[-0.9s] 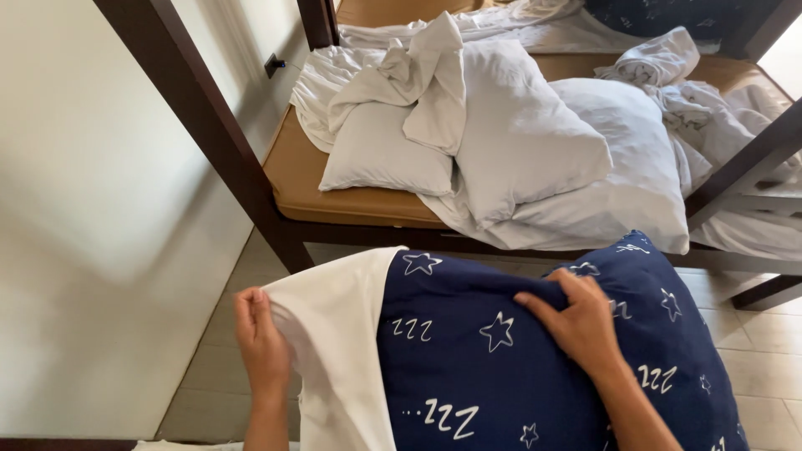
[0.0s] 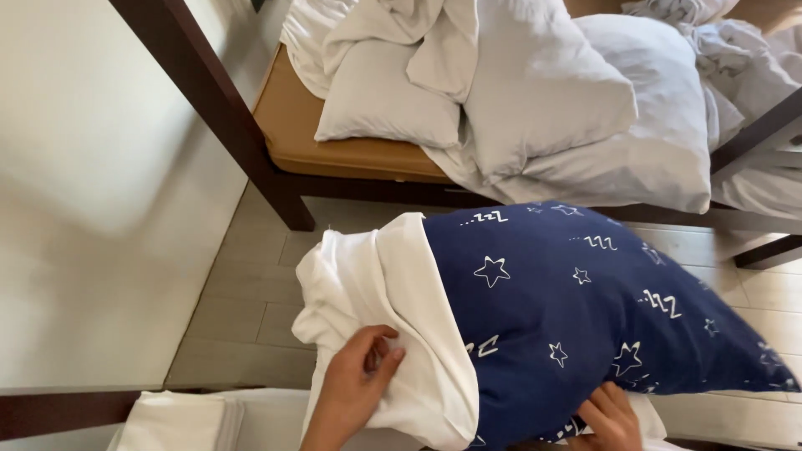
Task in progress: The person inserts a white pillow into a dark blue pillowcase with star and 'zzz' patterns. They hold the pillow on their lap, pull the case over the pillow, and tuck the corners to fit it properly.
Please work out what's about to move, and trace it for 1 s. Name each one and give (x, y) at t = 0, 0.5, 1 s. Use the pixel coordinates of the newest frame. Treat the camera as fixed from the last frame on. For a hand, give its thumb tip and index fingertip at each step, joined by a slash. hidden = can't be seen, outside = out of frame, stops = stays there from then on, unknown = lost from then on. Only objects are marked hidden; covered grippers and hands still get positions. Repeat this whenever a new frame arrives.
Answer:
dark blue star-patterned pillow: (564, 313) (551, 316) (650, 334)
white pillowcase: (382, 319) (374, 338) (408, 273)
left hand: (400, 355)/(395, 337) (325, 386)/(329, 372) (427, 300)/(424, 292)
right hand: (561, 430)/(566, 401) (570, 375)/(582, 331) outside

